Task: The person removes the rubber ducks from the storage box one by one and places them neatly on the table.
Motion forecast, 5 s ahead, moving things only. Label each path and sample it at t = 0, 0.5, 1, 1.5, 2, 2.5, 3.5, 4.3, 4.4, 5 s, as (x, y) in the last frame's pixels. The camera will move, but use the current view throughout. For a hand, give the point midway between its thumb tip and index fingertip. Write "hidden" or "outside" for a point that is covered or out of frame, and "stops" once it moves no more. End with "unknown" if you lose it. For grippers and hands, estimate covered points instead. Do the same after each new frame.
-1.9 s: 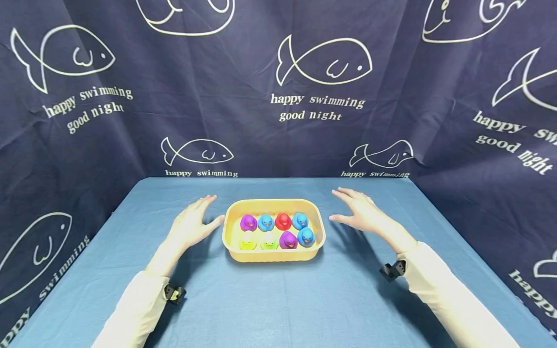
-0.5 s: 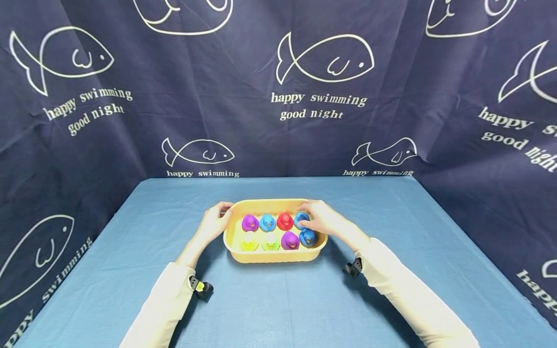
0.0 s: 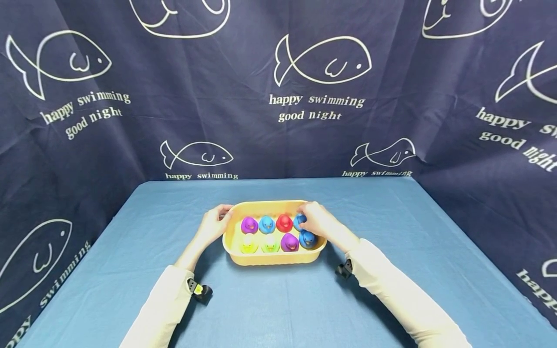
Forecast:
blue rubber duck: (300, 222) (293, 223) (293, 223) (294, 221) (295, 215) (304, 207) (321, 212) (323, 222) stops
right hand: (303, 220) (297, 224) (298, 224) (295, 221) (297, 216) (307, 208) (327, 212) (328, 221) stops

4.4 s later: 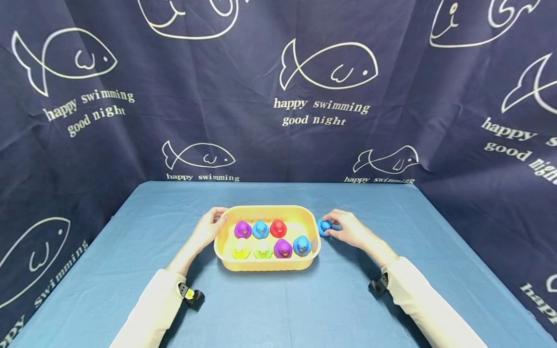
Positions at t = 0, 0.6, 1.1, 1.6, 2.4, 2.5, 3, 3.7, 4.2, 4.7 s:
right hand: (329, 227) (330, 225) (325, 213) (308, 217) (284, 223) (282, 223) (281, 227) (284, 230) (282, 227) (284, 224)

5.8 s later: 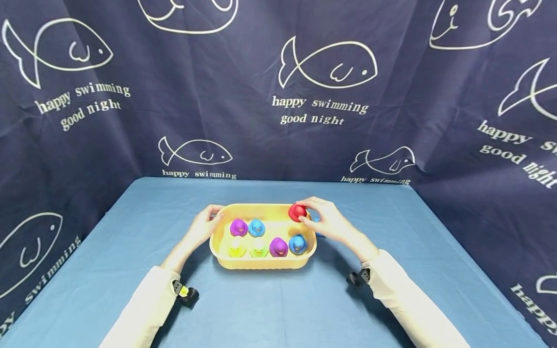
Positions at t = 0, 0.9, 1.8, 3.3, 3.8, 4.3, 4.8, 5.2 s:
red rubber duck: (298, 213) (320, 212) (336, 219) (338, 226) stops
right hand: (302, 214) (328, 211) (344, 219) (338, 215) (316, 214) (296, 214) (281, 218) (270, 220)

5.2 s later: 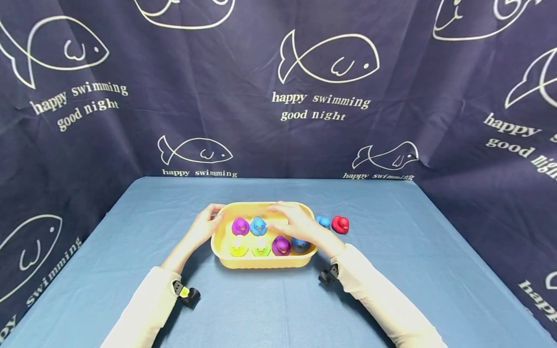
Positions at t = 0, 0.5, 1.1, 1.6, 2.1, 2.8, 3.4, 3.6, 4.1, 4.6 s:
blue rubber duck: (258, 226) (258, 226) (258, 227) (259, 227) (259, 227) (264, 223) (272, 221) (276, 220) (285, 219) (296, 217)
right hand: (272, 219) (263, 224) (262, 227) (262, 228) (263, 228) (269, 223) (277, 221) (280, 220) (290, 219) (302, 217)

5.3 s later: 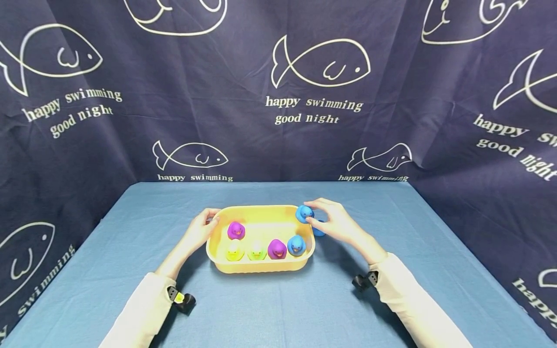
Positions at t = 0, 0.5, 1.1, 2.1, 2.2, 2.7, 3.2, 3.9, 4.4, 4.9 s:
blue rubber duck: (305, 214) (313, 214) (324, 217) (340, 218) (341, 218) (348, 219) (353, 221) (354, 227) stops
right hand: (310, 213) (320, 213) (332, 216) (349, 217) (350, 217) (357, 217) (362, 219) (365, 224) stops

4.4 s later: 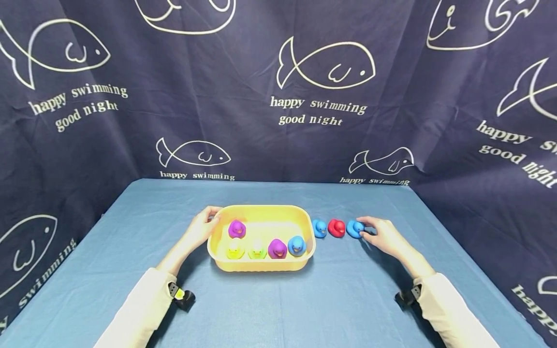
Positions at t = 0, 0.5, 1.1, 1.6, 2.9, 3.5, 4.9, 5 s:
right hand: (365, 227) (364, 227) (363, 222) (353, 219) (318, 217) (299, 217) (254, 221) (250, 223)

